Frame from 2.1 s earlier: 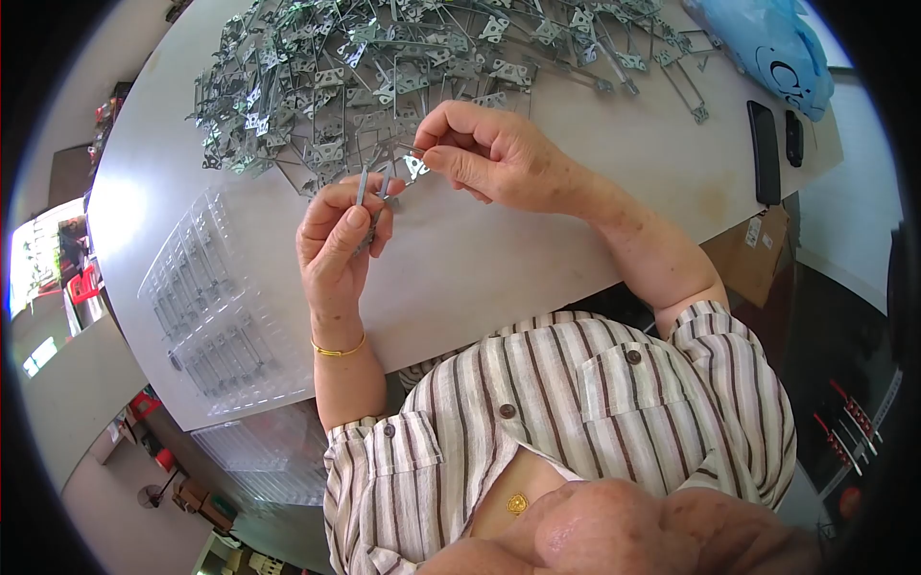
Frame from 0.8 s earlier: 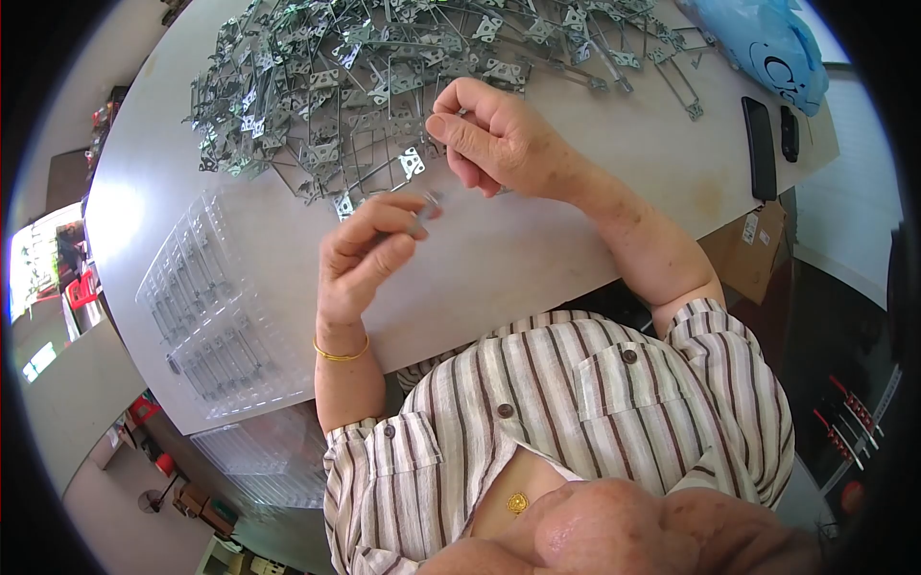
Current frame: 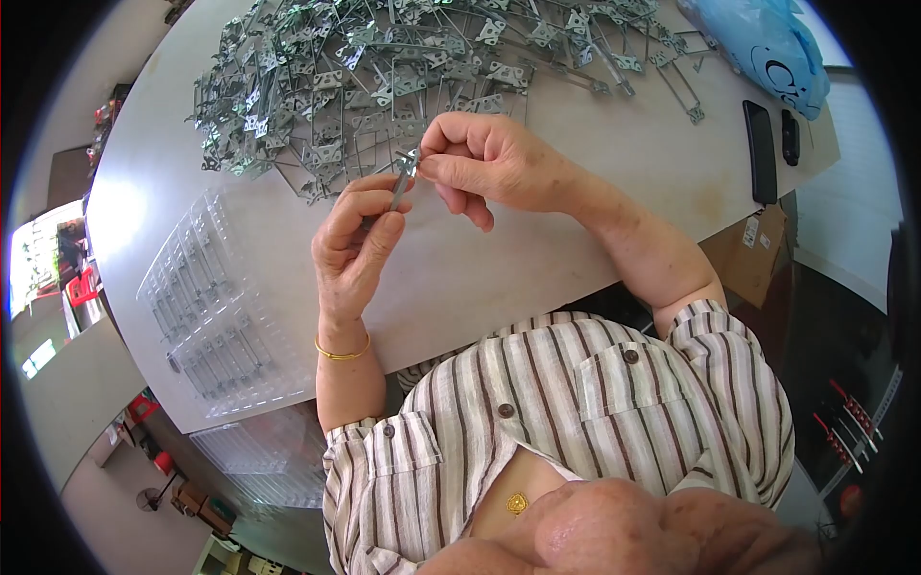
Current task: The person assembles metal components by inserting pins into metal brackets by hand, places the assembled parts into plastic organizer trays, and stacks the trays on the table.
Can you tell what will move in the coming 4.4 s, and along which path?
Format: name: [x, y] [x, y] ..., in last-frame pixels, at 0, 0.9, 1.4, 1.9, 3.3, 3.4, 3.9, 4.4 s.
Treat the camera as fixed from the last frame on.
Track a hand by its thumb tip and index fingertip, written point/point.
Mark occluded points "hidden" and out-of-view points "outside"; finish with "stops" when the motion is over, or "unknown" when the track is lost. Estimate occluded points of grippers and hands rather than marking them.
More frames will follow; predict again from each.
metal bracket with hinged end plates: [396, 194] [395, 193] [377, 196] [385, 205] [265, 334] stops
thin metal pin tool: [417, 158] [418, 149] [416, 118] [421, 103] [422, 100] [421, 101] [418, 107] [420, 108]
left hand: [400, 216]/[401, 208] [418, 215]/[392, 181] [378, 201]/[369, 183] [394, 205]/[384, 193] [265, 354]/[263, 353] [267, 355]/[264, 354] [270, 355]/[262, 354] [351, 445]/[345, 449]
right hand: [428, 167]/[433, 178] [430, 151]/[428, 156] [435, 125]/[429, 118] [435, 110]/[427, 106] [438, 109]/[428, 105] unknown

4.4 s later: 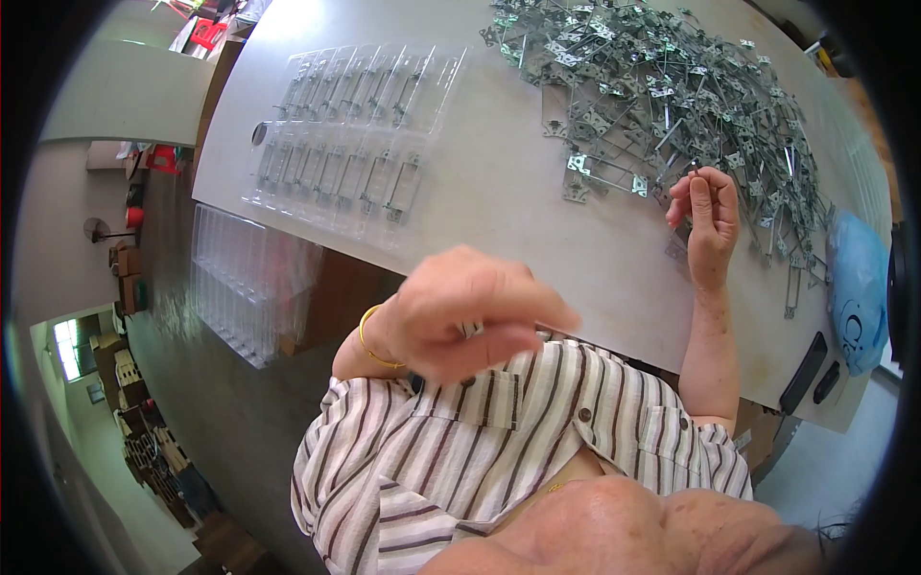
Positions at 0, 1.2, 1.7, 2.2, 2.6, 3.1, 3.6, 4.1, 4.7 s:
metal bracket with hinged end plates: [609, 174] [609, 174] [609, 174] [609, 174] [609, 174] [609, 174] [609, 174] [609, 174] [630, 161]
thin metal pin tool: [692, 170] [694, 172] [693, 173] [691, 168] [693, 171] [695, 173] [702, 174] [716, 173] [716, 174]
left hand: [540, 328]/[552, 325] [528, 495]/outside [508, 503]/[481, 573] [710, 467]/[677, 463] [680, 515]/[658, 523] [647, 449]/[654, 457] [586, 456]/[606, 523] [625, 241]/[634, 238] [613, 152]/[615, 142]

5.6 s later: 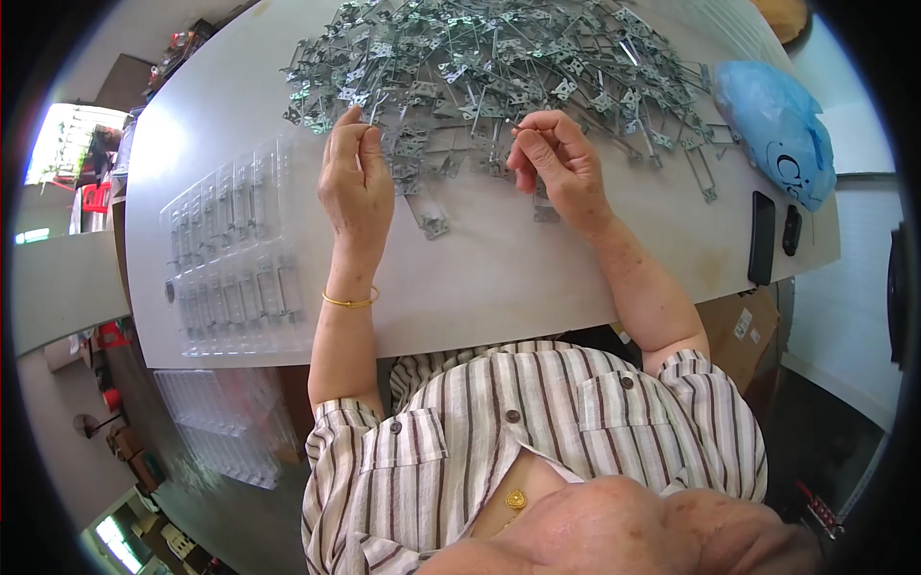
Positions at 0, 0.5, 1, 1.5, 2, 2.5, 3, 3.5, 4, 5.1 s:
metal bracket with hinged end plates: [370, 132] [455, 167] [472, 179] [468, 196] [460, 182] [455, 193] [463, 213] [438, 186] [448, 182] [449, 188]
thin metal pin tool: [515, 126] [512, 127] [497, 142] [502, 140] [493, 157] [500, 161] [491, 172] [492, 159] [484, 162] [498, 147]
left hand: [373, 126]/[372, 128] [471, 186]/[458, 169] [490, 193]/[466, 158] [450, 175]/[467, 183] [461, 188]/[465, 180] [472, 200]/[472, 191] [479, 218]/[483, 207] [423, 174]/[440, 172] [440, 187]/[452, 182] [443, 190]/[454, 188]
right hand: [524, 138]/[519, 135] [526, 141]/[517, 130] [510, 153]/[505, 143] [514, 152]/[512, 141] [504, 166]/[505, 162] [498, 169]/[489, 164] [500, 179]/[502, 179] [498, 169]/[501, 167] [495, 175]/[498, 171] [507, 154]/[505, 153]

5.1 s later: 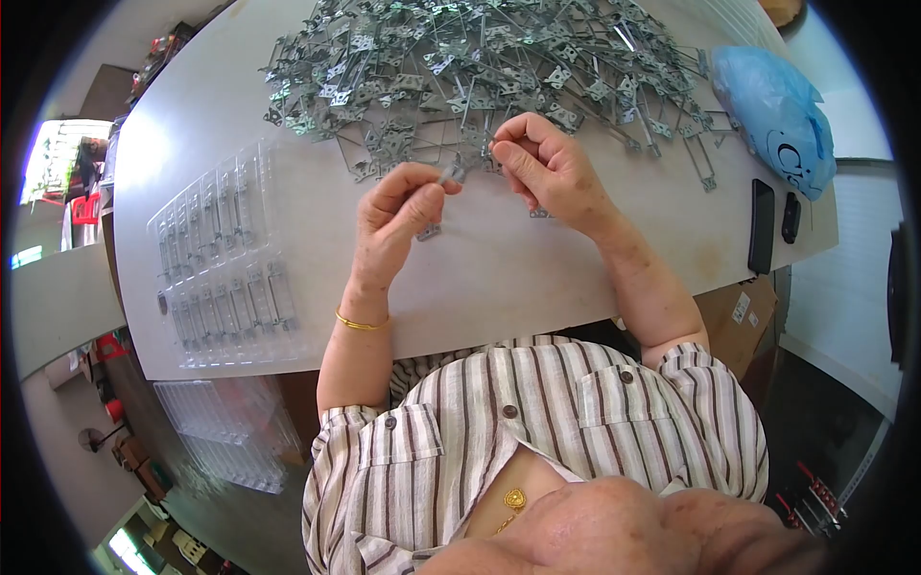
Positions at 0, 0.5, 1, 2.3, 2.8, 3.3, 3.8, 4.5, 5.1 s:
metal bracket with hinged end plates: [440, 187] [441, 188] [430, 192] [426, 201] [439, 184] [444, 199] [473, 219] [442, 185] [445, 197]
thin metal pin tool: [491, 142] [473, 167] [487, 147] [475, 161] [473, 171] [479, 167] [485, 163] [473, 167] [472, 164]
left hand: [434, 190]/[445, 187] [445, 196]/[452, 190] [446, 192]/[445, 183] [419, 190]/[451, 180] [441, 184]/[460, 182] [463, 205]/[452, 193] [484, 229]/[480, 200] [433, 185]/[457, 184] [461, 209]/[462, 198]
right hand: [500, 150]/[498, 149] [483, 174]/[483, 177] [497, 157]/[495, 151] [490, 164]/[484, 165] [488, 177]/[483, 179] [489, 174]/[480, 169] [496, 170]/[494, 173] [484, 172]/[481, 174] [489, 162]/[476, 176]

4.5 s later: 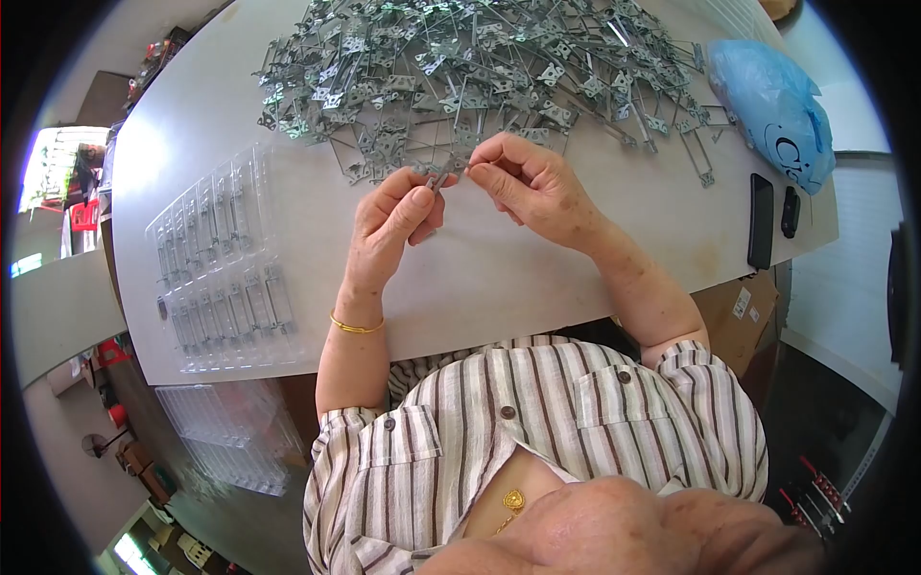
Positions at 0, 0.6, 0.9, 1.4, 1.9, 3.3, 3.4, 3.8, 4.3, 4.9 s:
metal bracket with hinged end plates: [435, 187] [437, 199] [447, 221] [444, 214] [426, 190] [446, 205] [447, 205] [439, 175] [436, 192] [431, 195]
thin metal pin tool: [465, 168] [464, 164] [475, 169] [500, 137] [460, 177] [475, 158] [474, 156] [483, 147] [474, 159] [470, 163]
left hand: [425, 187]/[450, 185] [454, 210]/[455, 199] [465, 230]/[468, 212] [458, 223]/[469, 220] [421, 184]/[448, 192] [462, 226]/[456, 178] [462, 224]/[453, 176] [444, 194]/[399, 154] [454, 194]/[429, 182] [432, 185]/[422, 187]
right hand: [476, 173]/[474, 174] [481, 162]/[468, 176] [482, 173]/[485, 191] [502, 137]/[503, 150] [477, 188]/[477, 189] [483, 169]/[479, 168] [483, 170]/[478, 167] [484, 159]/[485, 152] [478, 171]/[482, 159] [475, 174]/[481, 161]

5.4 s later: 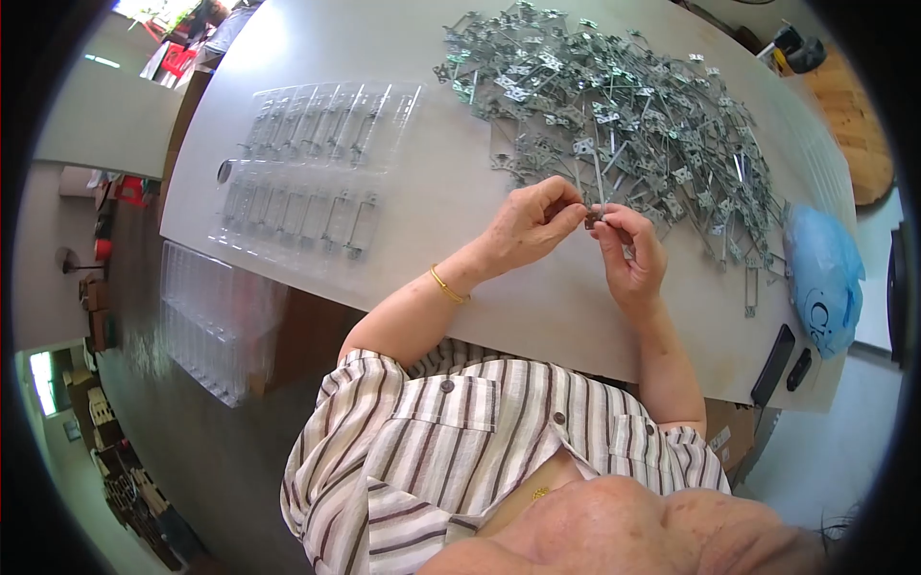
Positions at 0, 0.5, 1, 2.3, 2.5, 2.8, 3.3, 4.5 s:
metal bracket with hinged end plates: [576, 214] [473, 157] [384, 127] [396, 125] stops
thin metal pin tool: [597, 217] [609, 214] [602, 212] [600, 213] [602, 211] [602, 212] [602, 211] [620, 211]
clear plastic organizer tray: [312, 170] [312, 170] [312, 170] [316, 167] [315, 164] [317, 153] [318, 142] [388, 141]
left hand: [582, 212]/[574, 211] [472, 147]/[468, 147] [365, 138]/[362, 142] [359, 269]/[314, 240] [361, 263]/[318, 234] [365, 250]/[322, 222] [364, 235]/[324, 208] [537, 302]/[506, 310]
right hand: [600, 226]/[607, 216] [605, 224]/[609, 215] [596, 224]/[603, 218] [594, 225]/[601, 220] [597, 224]/[604, 219] [596, 223]/[603, 219] [597, 224]/[603, 218] [615, 225]/[629, 221]

